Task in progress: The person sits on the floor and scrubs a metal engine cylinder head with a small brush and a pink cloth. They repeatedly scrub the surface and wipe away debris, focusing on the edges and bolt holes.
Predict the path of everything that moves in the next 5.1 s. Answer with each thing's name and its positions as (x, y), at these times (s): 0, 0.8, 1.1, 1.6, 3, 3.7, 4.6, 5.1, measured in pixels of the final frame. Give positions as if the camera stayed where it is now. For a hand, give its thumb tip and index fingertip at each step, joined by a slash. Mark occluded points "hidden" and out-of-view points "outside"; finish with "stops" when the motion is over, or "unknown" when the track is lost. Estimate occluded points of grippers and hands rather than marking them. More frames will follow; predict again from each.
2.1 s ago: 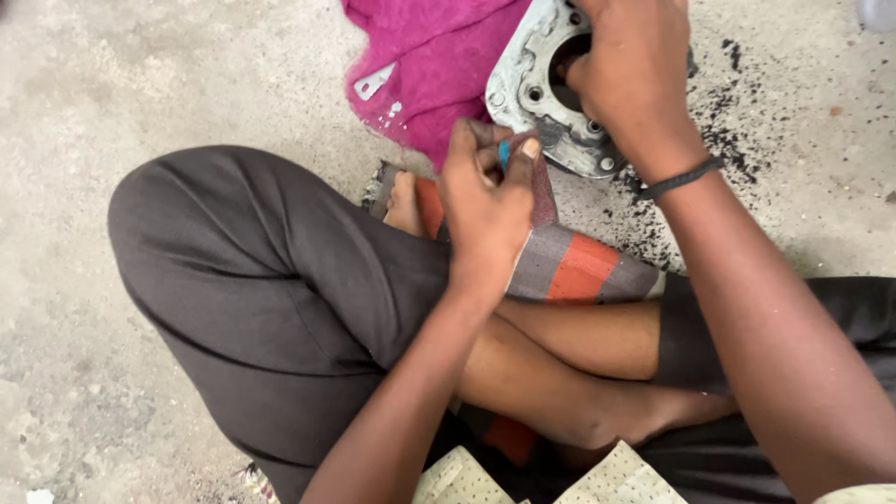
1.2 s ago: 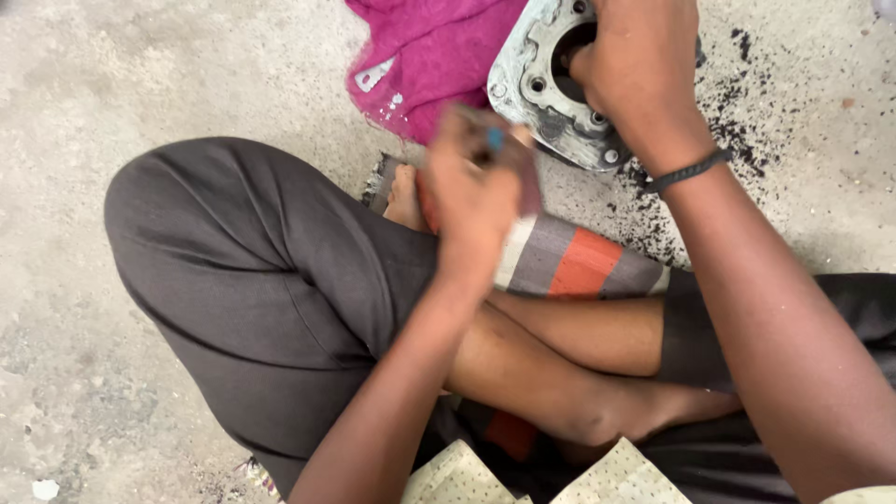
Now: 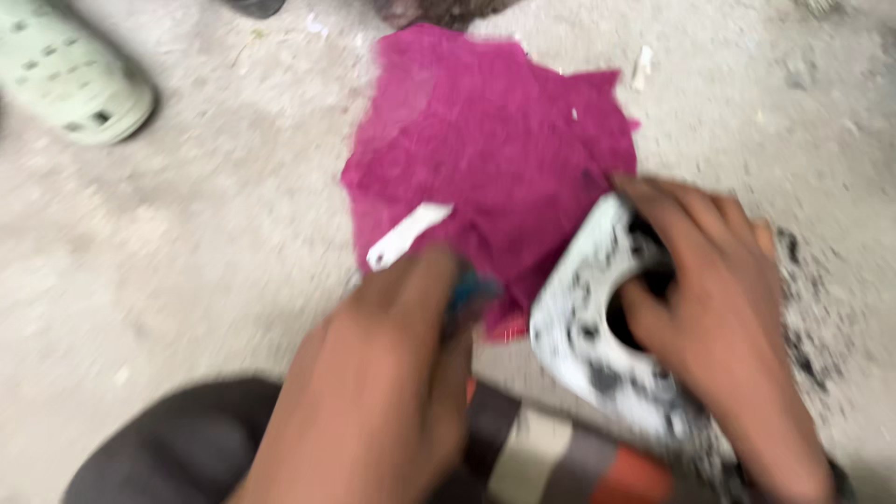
metal engine cylinder head: (641, 316) (620, 316) (620, 316) (620, 316) (620, 316) (625, 263) (613, 249) (607, 254)
small blue and brown scrubber: (470, 294) (392, 229) (401, 176) (393, 162) (422, 186) (509, 279) (524, 280) (515, 291)
left hand: (451, 353)/(450, 292) (414, 239)/(391, 176) (415, 184)/(386, 124) (405, 173)/(371, 113) (443, 202)/(417, 155) (511, 289)/(495, 241) (514, 293)/(516, 277) (503, 295)/(510, 276)
right hand: (641, 293)/(629, 186) (470, 423)/(453, 365) (524, 234)/(548, 223) (488, 97)/(500, 98) (483, 437)/(473, 370) (630, 239)/(598, 210) (555, 219)/(538, 167) (553, 219)/(535, 169)

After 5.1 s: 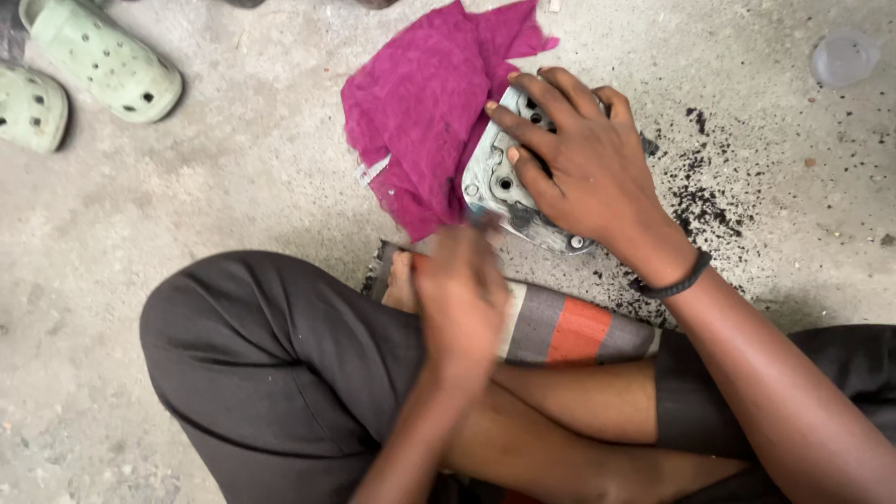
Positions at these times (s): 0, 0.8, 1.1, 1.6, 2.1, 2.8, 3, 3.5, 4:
small blue and brown scrubber: (483, 227) (479, 220) (458, 203) (438, 201) (397, 210) (438, 201) (453, 214) (470, 218) (476, 229)
left hand: (471, 232)/(477, 213) (480, 230)/(480, 218) (460, 215)/(460, 205) (453, 215)/(458, 203) (406, 227)/(405, 202) (444, 203)/(436, 179) (448, 213)/(438, 194) (471, 219)/(470, 193) (479, 226)/(482, 205)
right hand: (516, 153)/(495, 107) (510, 149)/(489, 104) (506, 145)/(487, 100) (506, 147)/(485, 102) (515, 152)/(503, 106) (514, 143)/(510, 90) (519, 133)/(512, 92) (533, 128)/(545, 69) (529, 135)/(544, 67)

